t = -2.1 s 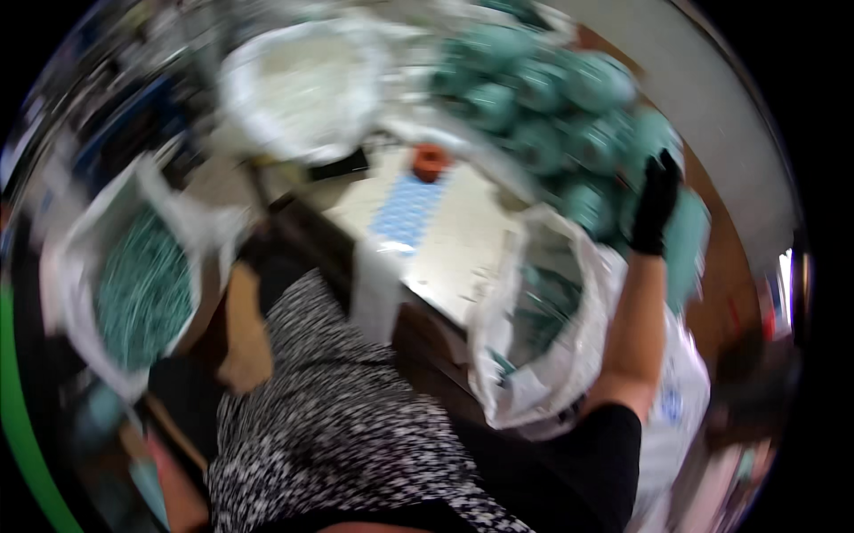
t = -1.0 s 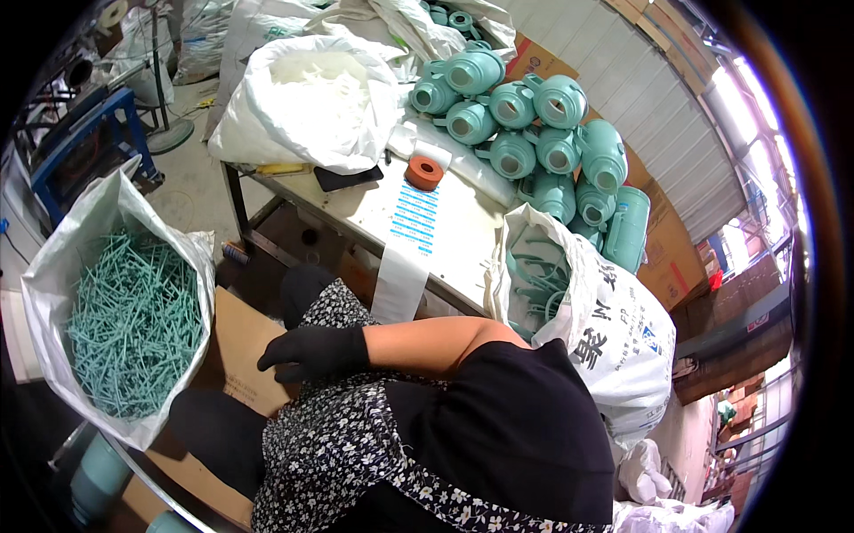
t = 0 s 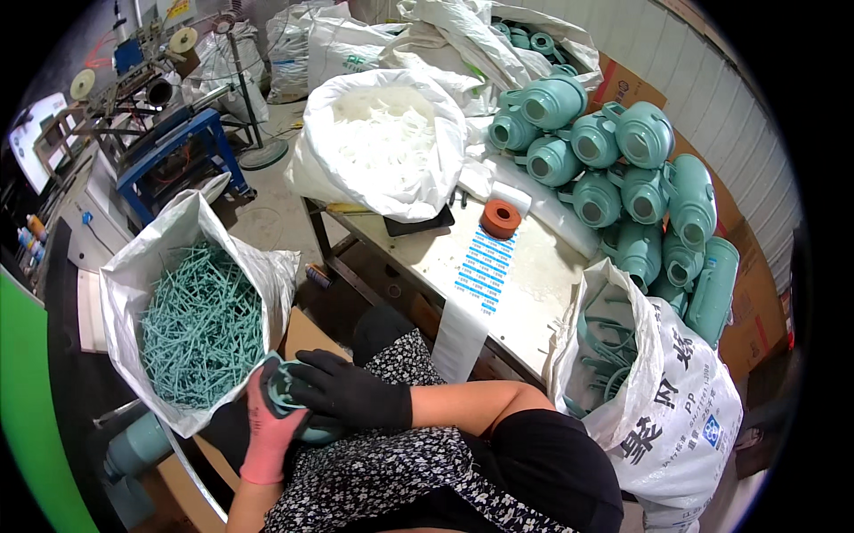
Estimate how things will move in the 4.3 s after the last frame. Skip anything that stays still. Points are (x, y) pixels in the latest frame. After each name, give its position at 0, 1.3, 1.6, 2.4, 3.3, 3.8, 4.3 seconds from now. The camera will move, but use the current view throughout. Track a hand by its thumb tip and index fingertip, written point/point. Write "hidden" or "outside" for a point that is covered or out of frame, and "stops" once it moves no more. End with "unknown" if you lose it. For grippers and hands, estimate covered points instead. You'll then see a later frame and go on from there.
mint green thermos shell: (296, 404) (186, 354) (301, 389) (322, 393) (315, 386) (290, 360) (281, 338)
left hand: (308, 403)/(277, 365) (216, 399)/(127, 365) (314, 412)/(268, 343) (392, 448)/(394, 393) (219, 346)/(215, 336) (225, 364)/(207, 328) (195, 429)/(166, 401)
right hand: (316, 421)/(293, 392) (378, 154)/(385, 155) (336, 296)/(330, 275) (400, 437)/(398, 431) (496, 314)/(498, 307) (335, 324)/(327, 269) (351, 346)/(348, 317)

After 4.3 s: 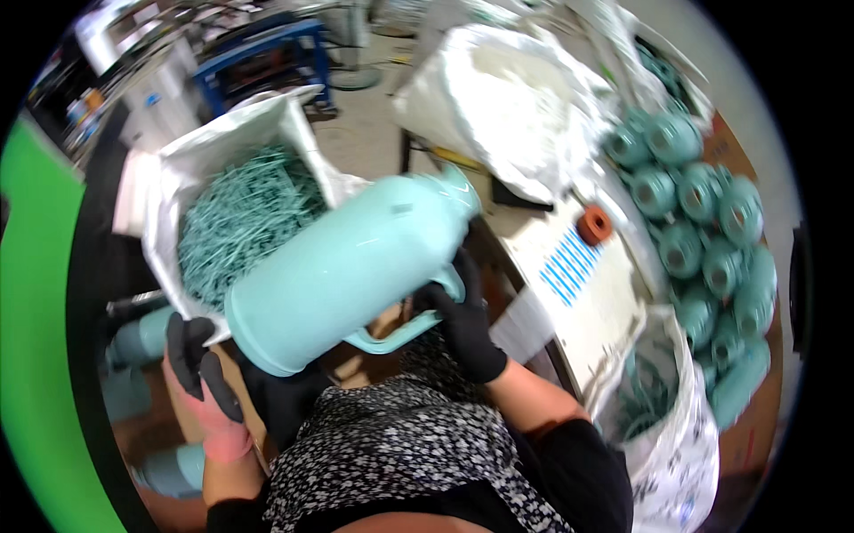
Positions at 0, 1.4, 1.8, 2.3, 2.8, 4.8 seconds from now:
mint green thermos shell: (350, 273) (360, 360) (411, 366) (360, 373) (397, 351) (716, 141)
mint green curved carrying handle: hidden (390, 307) (365, 151) (311, 189) (350, 207) hidden
left hand: (228, 357)/(200, 318) (348, 393)/(333, 321) (340, 439)/(268, 357) (325, 401)/(304, 317) (331, 308)/(341, 300) (227, 398)/(225, 389)
right hand: (426, 302)/(428, 271) (416, 258)/(389, 234) (404, 232)/(383, 241) (382, 261)/(369, 255) (431, 270)/(418, 268) (618, 137)/(623, 122)

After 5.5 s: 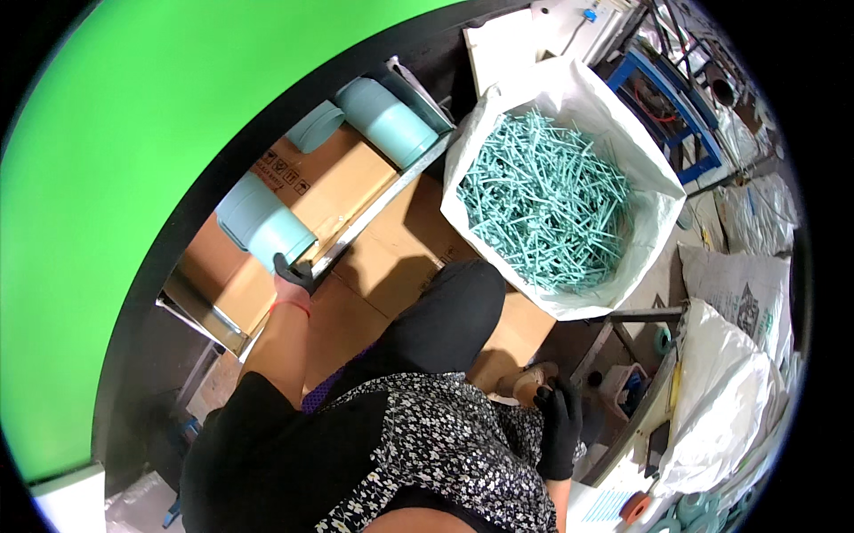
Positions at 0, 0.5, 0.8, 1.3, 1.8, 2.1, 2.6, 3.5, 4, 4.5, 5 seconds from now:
mint green thermos shell: (264, 224) (575, 290) hidden (678, 475) (667, 523) hidden (735, 479) (629, 469) (613, 483) outside (598, 480)
left hand: (281, 250)/(287, 245) (379, 232)/(397, 207) (467, 294)/(500, 244) (557, 316)/(570, 294) (537, 405)/(584, 360) (580, 399)/(635, 368) (592, 356)/(642, 333) (536, 462)/(599, 424) (514, 479)/(569, 479) (534, 317)/(537, 308) (549, 292)/(559, 287)
right hand: (549, 399)/(553, 384) (599, 386)/(617, 365) (633, 425)/(643, 407) (611, 468)/(623, 458) (564, 460)/(569, 461) (615, 449)/(636, 432) (704, 431)/(707, 426) (545, 479)/(569, 464) (517, 496)/(522, 482) (526, 495)/(530, 484) (594, 486)/(599, 488)

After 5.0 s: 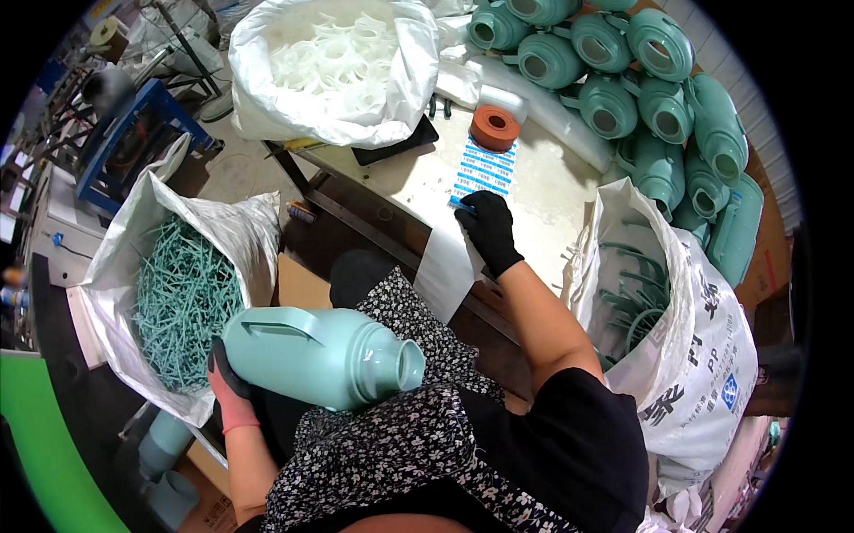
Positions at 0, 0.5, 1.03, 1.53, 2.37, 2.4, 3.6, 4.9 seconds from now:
mint green thermos shell: (320, 356) (234, 364) (222, 376) (188, 399) (198, 335) (198, 342) (260, 384) (243, 441)
mint green curved carrying handle: hidden hidden hidden hidden hidden hidden (609, 222) (198, 268)
blue and white barcode sticker: (460, 204) (287, 286) (238, 339) (264, 318) hidden hidden hidden hidden
left hand: (229, 351)/(226, 337) (192, 321)/(176, 289) (200, 330)/(182, 303) (202, 326)/(184, 299) (178, 424)/(130, 402) (187, 419)/(133, 393) (236, 399)/(175, 359) (230, 366)/(228, 342)
right hand: (462, 215)/(466, 204) (340, 264)/(309, 203) (283, 302)/(231, 248) (291, 297)/(262, 211) (298, 314)/(292, 271) (290, 342)/(276, 300) (561, 207)/(577, 189) (303, 273)/(281, 281)

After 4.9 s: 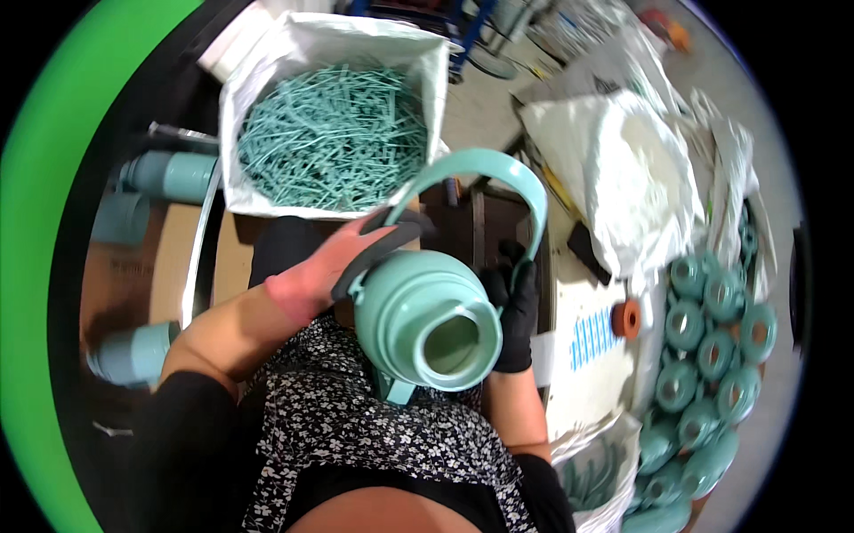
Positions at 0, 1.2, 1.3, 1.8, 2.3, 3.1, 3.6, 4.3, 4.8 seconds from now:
mint green thermos shell: (424, 320) (432, 260) (438, 254) (748, 212) (731, 234) stops
mint green thermos shell: (171, 176) (171, 176) (171, 176) (171, 176) (171, 176) (169, 170) (157, 172) (130, 296) (237, 198)
mint green curved carrying handle: (483, 163) (390, 240) (401, 225) (771, 227) hidden hidden hidden hidden hidden
left hand: (411, 237)/(421, 220) (328, 213)/(343, 199) (327, 199)/(332, 172) (363, 191)/(373, 154) (271, 236)/(280, 219) (218, 196)/(206, 187) (197, 192)/(194, 175) (115, 323)/(114, 299) (128, 237)/(131, 199)
right hand: (524, 264)/(499, 244) (508, 319)/(553, 274) (524, 318)/(540, 292) (730, 270)/(722, 251) (533, 219)/(514, 191) (399, 275)/(388, 274) (399, 274)/(392, 273) (389, 292)/(384, 286) (449, 222)/(454, 189)

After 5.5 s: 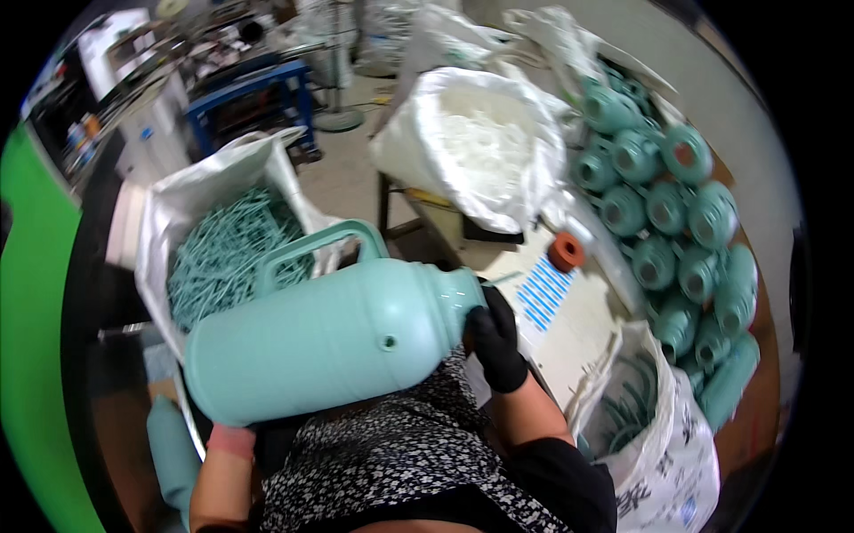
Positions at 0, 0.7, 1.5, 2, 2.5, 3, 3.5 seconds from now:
mint green thermos shell: (334, 336) (318, 359) (281, 325) (328, 355) (373, 368) (375, 375) (347, 350)
left hand: (274, 372)/(265, 336) (343, 396)/(313, 323) (273, 384)/(219, 321) (385, 403)/(377, 343) (406, 429)/(423, 380) (293, 342)/(290, 327) (244, 320)/(242, 298)
right hand: (470, 311)/(458, 292) (337, 400)/(333, 373) (452, 179)/(458, 180) (396, 401)/(380, 390) (422, 427)/(419, 423) (443, 420)/(436, 413) (534, 317)/(538, 312)

